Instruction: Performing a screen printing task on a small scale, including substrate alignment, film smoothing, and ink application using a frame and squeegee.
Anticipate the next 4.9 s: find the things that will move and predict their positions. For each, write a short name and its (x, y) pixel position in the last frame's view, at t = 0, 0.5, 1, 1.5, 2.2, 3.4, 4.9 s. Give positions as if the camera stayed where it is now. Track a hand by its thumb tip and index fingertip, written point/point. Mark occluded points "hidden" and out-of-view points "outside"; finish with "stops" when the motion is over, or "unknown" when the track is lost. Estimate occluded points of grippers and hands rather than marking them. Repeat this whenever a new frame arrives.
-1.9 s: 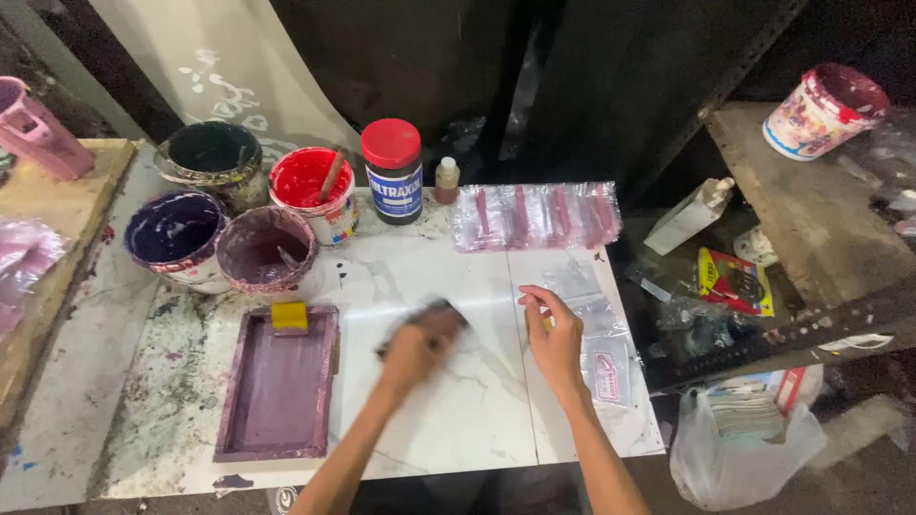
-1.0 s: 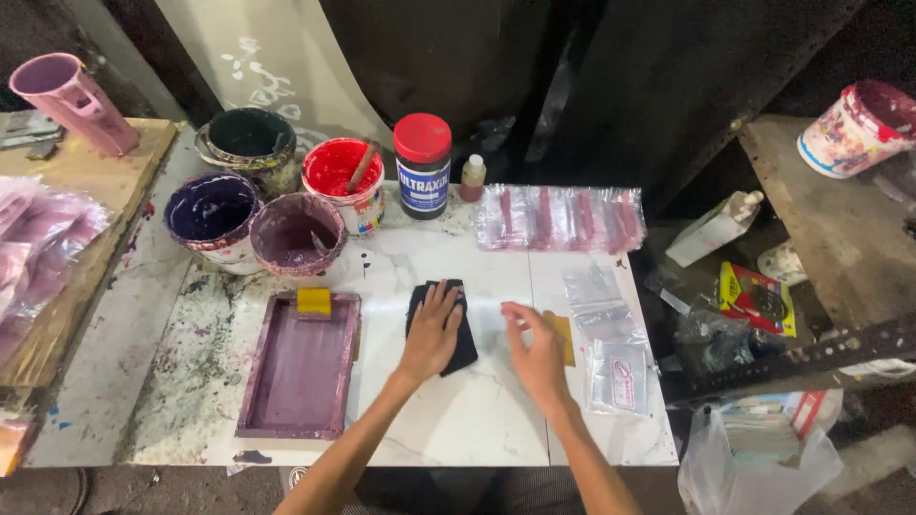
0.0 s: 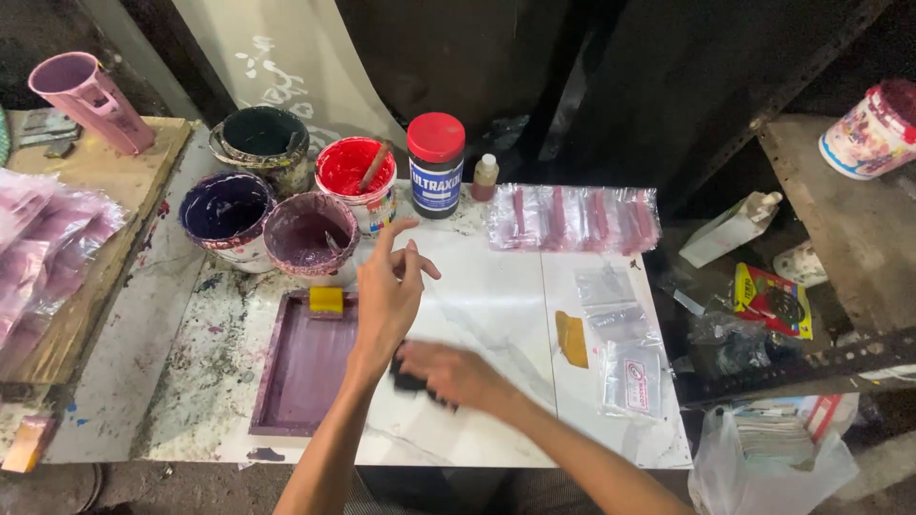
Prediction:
black floral cloth: (415, 375) (407, 391) (418, 370) (463, 350) (416, 409) (432, 395) (441, 285)
left hand: (409, 248)/(420, 226) (423, 255)/(428, 230) (431, 258)/(430, 228) (445, 269)/(442, 242) (453, 281)/(450, 252) (451, 289)/(447, 261) (411, 278)/(403, 247)
right hand: (426, 385)/(404, 356) (406, 381)/(390, 370) (411, 361)/(405, 348) (491, 369)/(478, 333) (407, 403)/(395, 374) (427, 389)/(413, 365) (443, 297)/(431, 267)

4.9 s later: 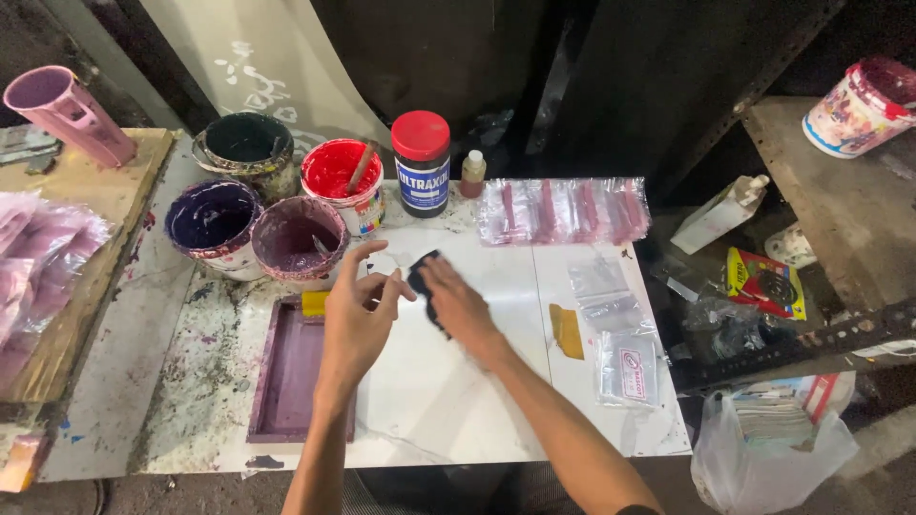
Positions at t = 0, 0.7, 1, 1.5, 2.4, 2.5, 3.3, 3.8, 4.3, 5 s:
black floral cloth: (431, 285) (489, 303) (407, 371) (472, 277) (503, 310) (483, 298) (443, 288) (426, 244) stops
left hand: (396, 278)/(387, 247) (426, 290)/(421, 261) (476, 284)/(474, 260) (463, 284)/(462, 257) (455, 293)/(442, 303) (449, 292)/(437, 303) (418, 315)/(430, 291) (411, 283)/(417, 258) (405, 284)/(413, 262) (453, 302)/(459, 273)
right hand: (433, 296)/(420, 267) (484, 320)/(488, 278) (423, 385)/(398, 351) (468, 288)/(470, 259) (503, 316)/(509, 280) (482, 305)/(483, 269) (453, 313)/(444, 283) (439, 258)/(431, 238) (476, 274)/(470, 265) (582, 319)/(594, 313)

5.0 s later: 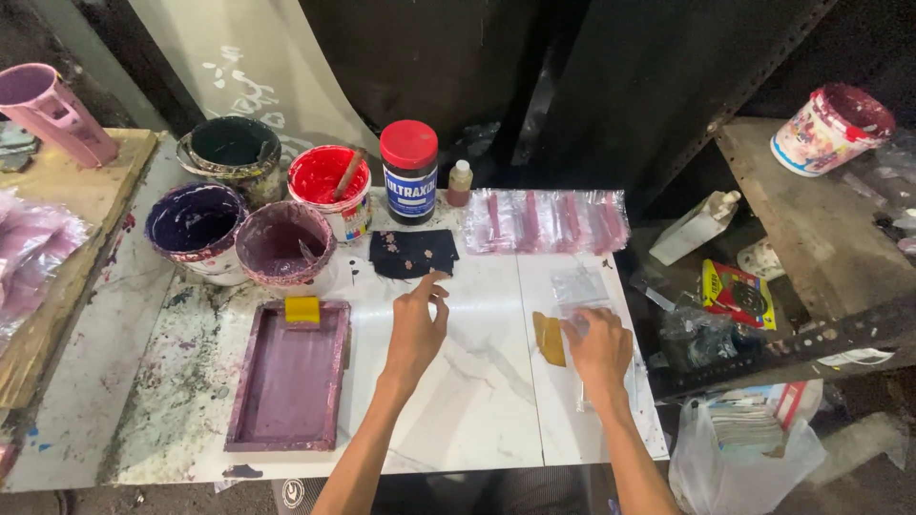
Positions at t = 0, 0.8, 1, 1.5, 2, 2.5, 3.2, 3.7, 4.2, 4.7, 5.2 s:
left hand: (439, 305)/(446, 276) (477, 315)/(485, 286) (478, 316)/(486, 288) (487, 322)/(494, 293) (487, 323)/(494, 292) (490, 326)/(496, 292) (534, 327)/(545, 301) (556, 338)/(574, 293) (593, 324)/(585, 306) (582, 289)/(589, 281) (540, 256)/(543, 258)
right hand: (565, 323)/(576, 318) (583, 340)/(586, 344) (585, 332)/(590, 348) (581, 312)/(578, 309) (581, 312)/(579, 313) (581, 315)/(581, 311) (586, 314)/(594, 313) (604, 315)/(607, 310) (603, 324)/(603, 306) (604, 309)/(629, 277) (592, 362)/(591, 365)

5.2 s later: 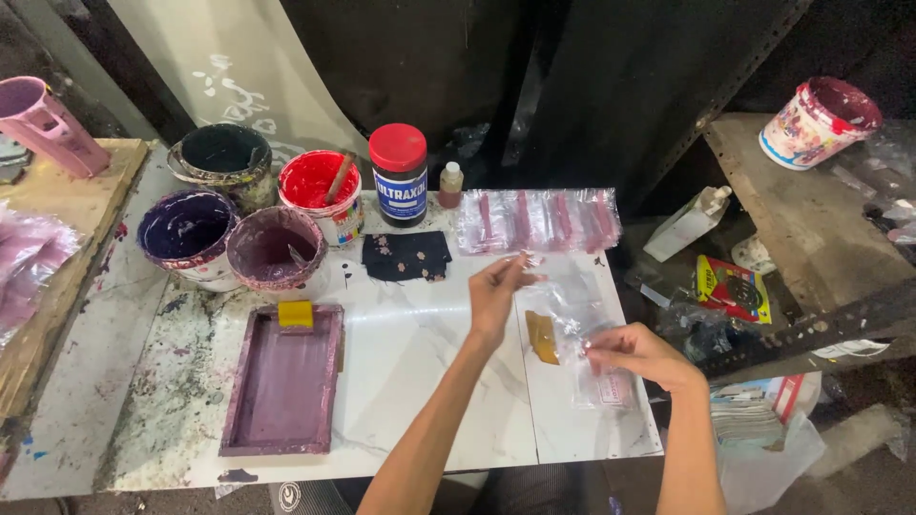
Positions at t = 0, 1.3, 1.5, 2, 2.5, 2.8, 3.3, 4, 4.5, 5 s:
clear plastic film strip: (565, 312) (433, 342) stops
left hand: (528, 255)/(531, 257) (354, 358)/(353, 340) (353, 360)/(364, 355) (352, 347)/(362, 342) (342, 359)/(353, 354) (342, 368)/(352, 358) stops
right hand: (582, 359)/(582, 362) (513, 331)/(516, 308) (514, 332)/(509, 331) (511, 334)/(505, 324) (508, 340)/(503, 323) (509, 339)/(503, 324) stops

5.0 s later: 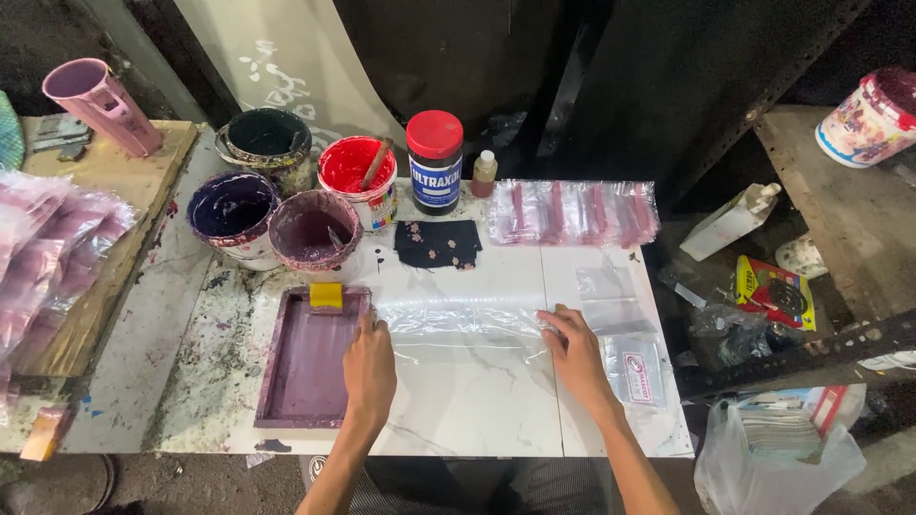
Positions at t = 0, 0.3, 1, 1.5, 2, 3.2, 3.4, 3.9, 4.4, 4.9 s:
left hand: (374, 356)/(381, 336) (375, 354)/(382, 338) (373, 358)/(383, 340) (374, 358)/(383, 337) (375, 357)/(381, 332) (412, 366)/(435, 343) (392, 363)/(416, 340) (375, 367)/(396, 348) (369, 365)/(390, 354) (368, 371)/(387, 353)
right hand: (545, 333)/(537, 316) (545, 332)/(535, 315) (545, 333)/(536, 317) (544, 335)/(535, 316) (545, 332)/(537, 314) (553, 335)/(546, 320) (550, 337)/(543, 328) (553, 339)/(544, 326) stops

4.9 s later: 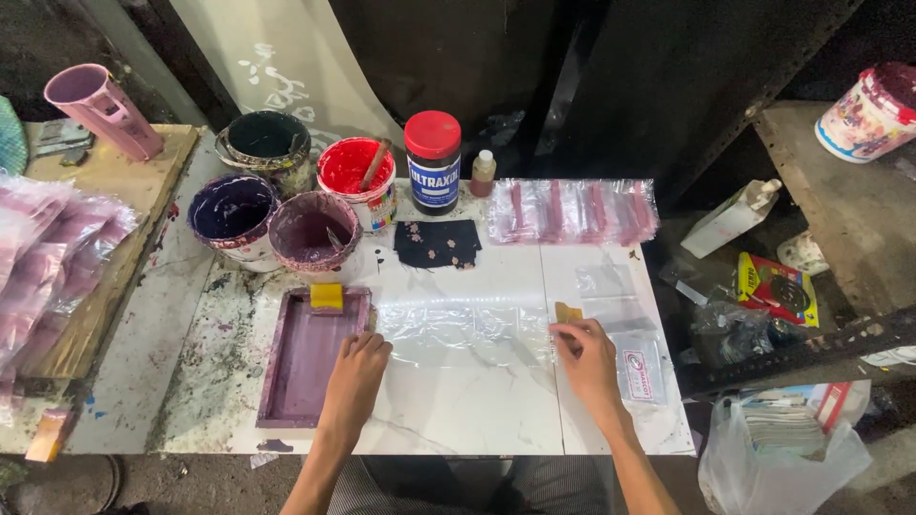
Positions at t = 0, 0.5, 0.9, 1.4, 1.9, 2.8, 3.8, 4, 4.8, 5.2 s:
left hand: (368, 372)/(387, 353) (432, 351)/(431, 316) (432, 349)/(424, 312) (418, 348)/(416, 311) (411, 350)/(407, 312) (409, 350)/(407, 309) (398, 355)/(402, 314) (388, 356)/(401, 315) (376, 347)/(387, 311) (372, 345)/(382, 312)
right hand: (558, 339)/(549, 330) (493, 345)/(489, 311) (507, 346)/(503, 311) (533, 341)/(530, 306) (472, 343)/(470, 308) (510, 341)/(510, 303) (431, 383)/(419, 343) (426, 378)/(417, 338) (418, 394)/(401, 359) (401, 387)/(388, 346)

